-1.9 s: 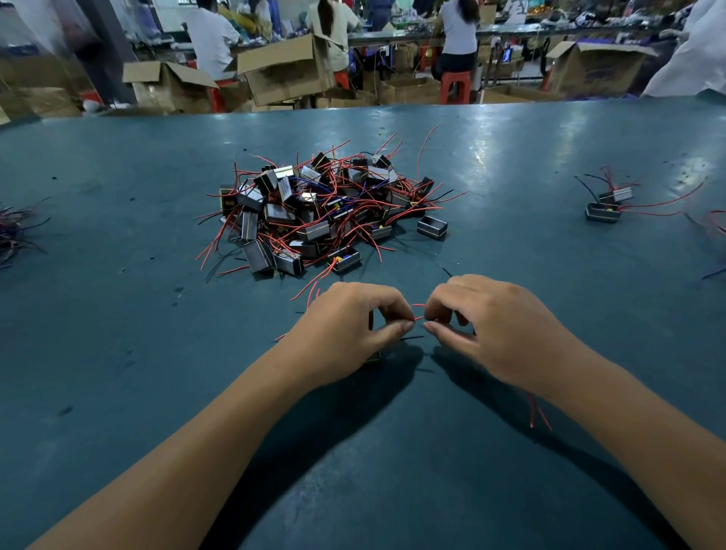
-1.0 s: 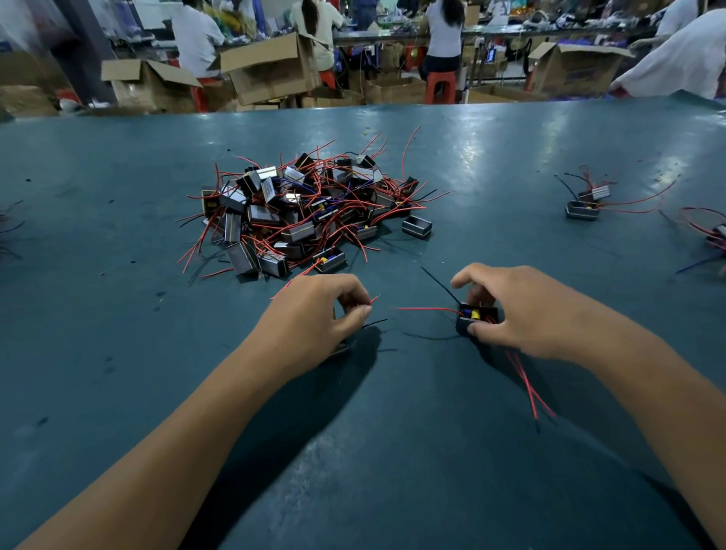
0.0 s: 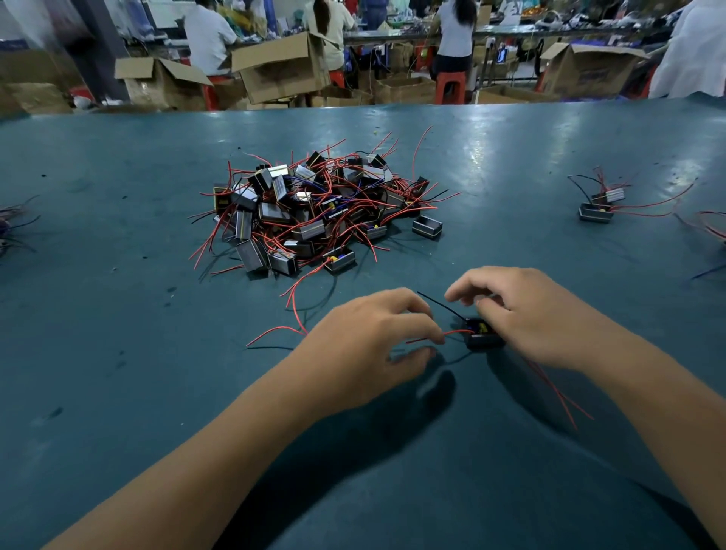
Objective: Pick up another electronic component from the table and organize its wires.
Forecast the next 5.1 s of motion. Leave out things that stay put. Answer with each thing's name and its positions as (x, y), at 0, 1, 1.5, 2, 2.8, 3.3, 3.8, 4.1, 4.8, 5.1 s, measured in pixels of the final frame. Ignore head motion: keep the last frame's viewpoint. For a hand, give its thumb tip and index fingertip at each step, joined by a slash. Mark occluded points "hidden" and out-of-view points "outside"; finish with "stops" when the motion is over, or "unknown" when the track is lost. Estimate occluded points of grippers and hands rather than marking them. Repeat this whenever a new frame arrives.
small black module with red and black wires: (339, 342) (339, 342) (339, 342) (344, 341) (360, 338) (372, 355) (375, 359) stops
small black module with red and black wires: (484, 333) (490, 327) (480, 325) (476, 325) (465, 344) (458, 357) (462, 358) (462, 358) stops
left hand: (427, 349)/(441, 339) (427, 340)/(442, 317) (381, 301)/(402, 291) (388, 323)/(393, 313) (385, 316)/(389, 315) (407, 312)/(399, 316) (411, 313)/(397, 297) (410, 316)/(398, 293) (403, 317)/(394, 295) (403, 317)/(394, 296)
right hand: (479, 294)/(445, 300) (451, 338)/(446, 343) (425, 328)/(441, 334) (430, 322)/(436, 326) (424, 317)/(429, 325) (422, 307)/(415, 311) (410, 303)/(411, 312) (408, 306)/(410, 315) (420, 301)/(414, 304) (417, 305)/(411, 311)

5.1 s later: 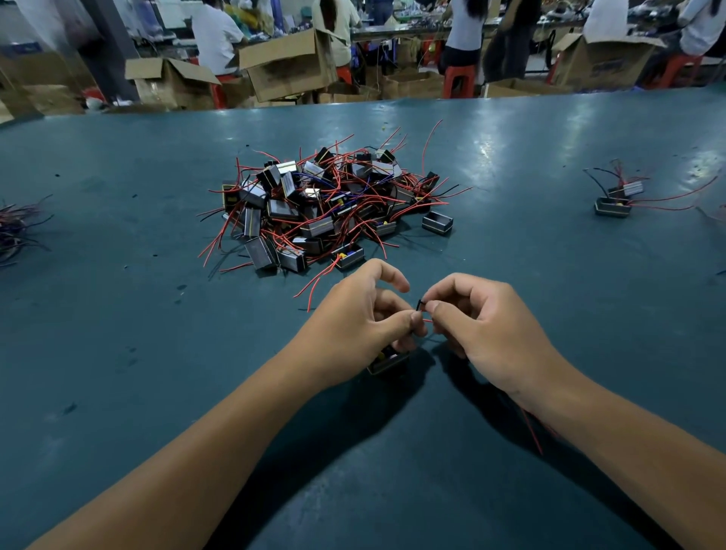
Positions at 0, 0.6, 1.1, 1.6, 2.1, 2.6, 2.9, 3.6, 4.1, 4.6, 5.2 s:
small black module with red and black wires: (470, 356) (466, 353) (470, 352) (466, 351) (469, 342) (468, 341) (467, 346) (465, 340) (470, 342) (476, 337) (477, 346)
left hand: (414, 314)/(405, 292) (413, 315)/(406, 295) (414, 297)/(411, 302) (409, 300)/(400, 317) (400, 292)/(399, 299) (407, 312)/(411, 300) (401, 321)/(401, 310) (402, 310)/(398, 309) (409, 308)/(402, 314) (399, 292)/(401, 297) (405, 317)/(417, 297)
right hand: (428, 302)/(422, 308) (419, 304)/(421, 310) (416, 306)/(420, 314) (412, 316)/(414, 323) (416, 309)/(424, 318) (414, 313)/(416, 324) (410, 318)/(414, 329) (410, 321)/(414, 331) (412, 318)/(417, 327) (419, 312)/(427, 321) (418, 318)/(422, 327)

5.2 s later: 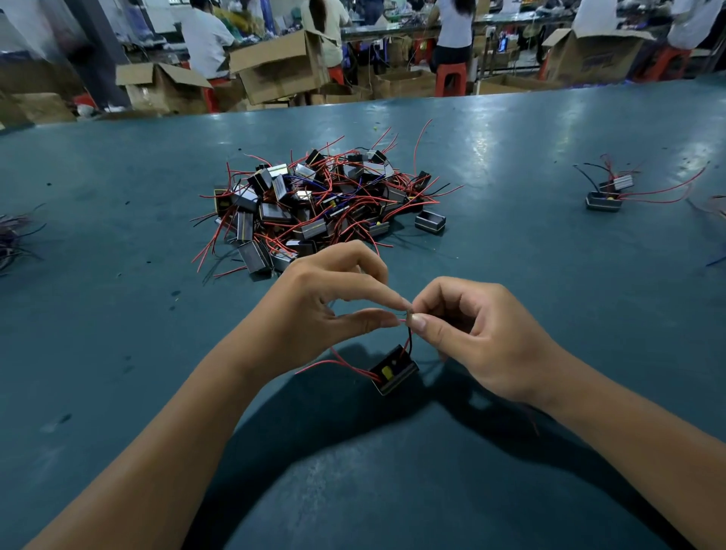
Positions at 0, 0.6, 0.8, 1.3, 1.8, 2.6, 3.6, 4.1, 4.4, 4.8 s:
small black module with red and black wires: (392, 370) (397, 362) (398, 362) (398, 368) (403, 379) (400, 377) (400, 368) (389, 369) (392, 359) (357, 367)
small black module with red and black wires: (470, 345) (471, 343) (471, 343) (470, 346) (471, 355) (461, 333) (470, 341) (470, 329) (470, 327) (468, 337)
left hand: (397, 318)/(410, 298) (400, 303)/(400, 311) (402, 302)/(402, 309) (401, 310)/(413, 299) (400, 306)/(402, 309) (404, 302)/(395, 321) (405, 322)/(396, 327) (385, 289)/(363, 309) (430, 377)/(385, 348) (391, 337)/(374, 328)
right hand: (410, 319)/(415, 328) (412, 307)/(414, 318) (414, 303)/(416, 313) (413, 317)/(413, 325) (412, 329)/(414, 337) (409, 317)/(418, 327) (419, 301)/(424, 311) (447, 278)/(452, 289) (434, 298)/(432, 308) (428, 311)/(434, 319)

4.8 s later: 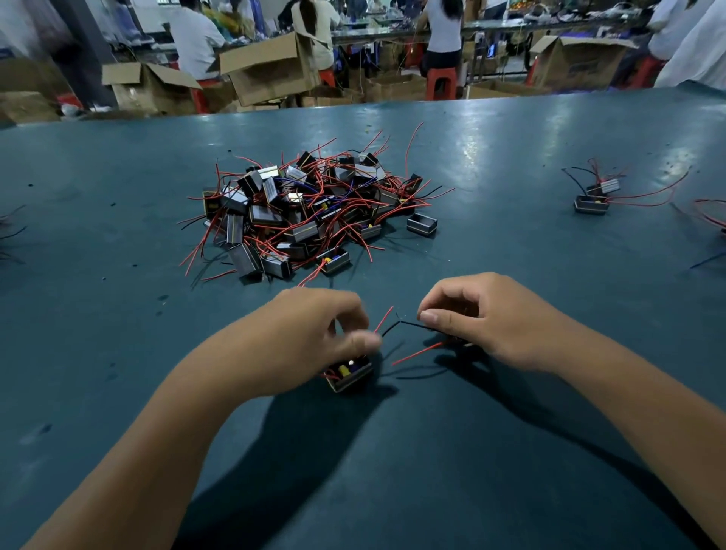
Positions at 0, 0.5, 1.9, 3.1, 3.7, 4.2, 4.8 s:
small black module with red and black wires: (348, 371) (341, 369) (355, 365) (365, 364) stops
small black module with red and black wires: (459, 339) (466, 351) (476, 350) (472, 361) stops
left hand: (383, 340)/(366, 331) (392, 318)/(382, 325) (409, 344)/(380, 327) (387, 314)/(387, 330) (391, 312)/(393, 329) (397, 314)/(397, 331) (402, 314)/(404, 333)
right hand: (420, 313)/(426, 322) (424, 328)/(419, 333) (424, 297)/(427, 305) (413, 309)/(407, 312) (413, 309)/(403, 309) (406, 306)/(404, 312) (404, 307)/(406, 312)

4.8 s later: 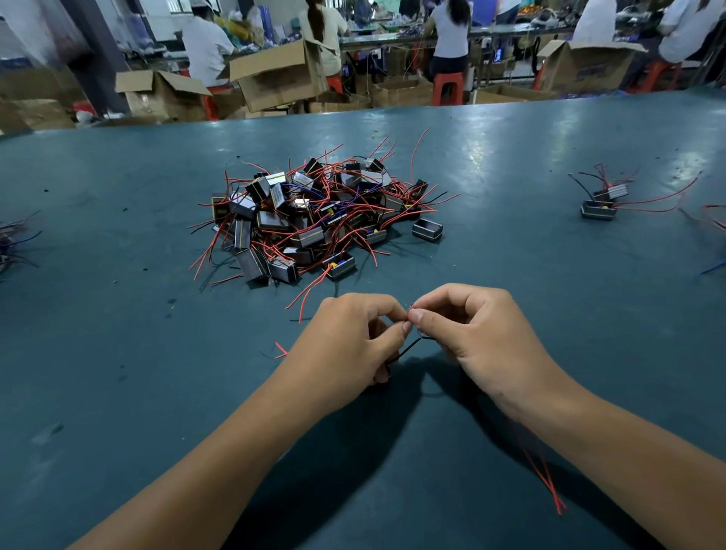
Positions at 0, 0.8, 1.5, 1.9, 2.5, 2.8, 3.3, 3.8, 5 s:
small black module with red and black wires: (474, 365) (465, 346) (452, 338) (455, 335) (455, 338) stops
left hand: (406, 320)/(408, 339) (406, 305)/(397, 312) (389, 318)/(388, 341) (390, 327)/(397, 312) (399, 316)/(392, 326) (394, 307)/(387, 323) (397, 318)/(395, 317) (396, 317)/(389, 319) (388, 329)/(402, 315)
right hand: (408, 313)/(411, 318) (405, 316)/(405, 322) (400, 325)/(403, 333) (399, 322)/(404, 330) (400, 325)/(403, 332) (402, 323)/(407, 331) (404, 332)/(406, 338) stops

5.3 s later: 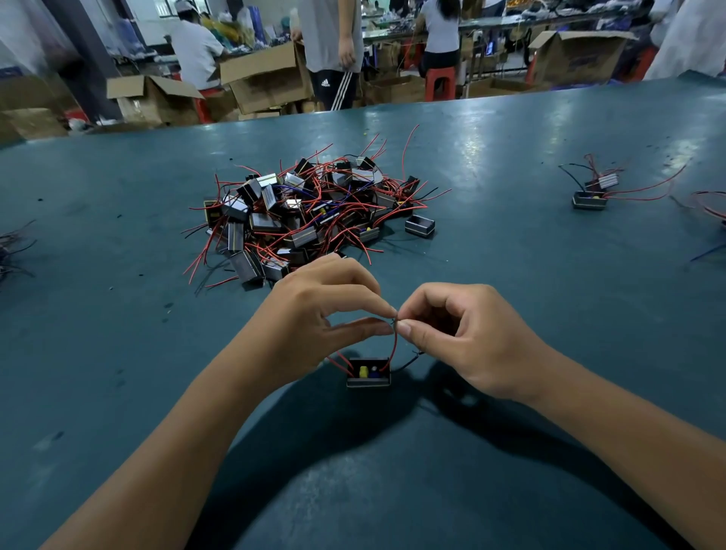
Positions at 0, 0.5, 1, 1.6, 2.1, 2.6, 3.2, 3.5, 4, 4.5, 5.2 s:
small black module with red and black wires: (369, 373) (368, 371) (368, 369) (372, 365) (372, 365) (365, 367) (363, 360) (363, 367) (398, 364) (415, 352) (426, 347)
small black module with red and black wires: (450, 333) (449, 332) (450, 330) (455, 331) (456, 328) (459, 327) (463, 328) (472, 322) (458, 348) (442, 344) (438, 334)
left hand: (391, 326)/(396, 312) (392, 320)/(388, 321) (391, 312)/(387, 332) (396, 307)/(394, 322) (396, 309)/(394, 321) (399, 320)/(391, 325) (406, 338)/(393, 336) (398, 332)/(390, 334) (394, 351)/(383, 365) (403, 342)/(390, 360) (416, 336)/(393, 353)
right hand: (396, 325)/(401, 331) (398, 324)/(403, 331) (400, 320)/(403, 328) (401, 310)/(392, 291) (405, 308)/(403, 293) (410, 309)/(420, 315) (410, 328)/(416, 325) (417, 319)/(427, 320) (425, 333)/(449, 323) (414, 330)/(433, 320) (409, 359)/(420, 316)

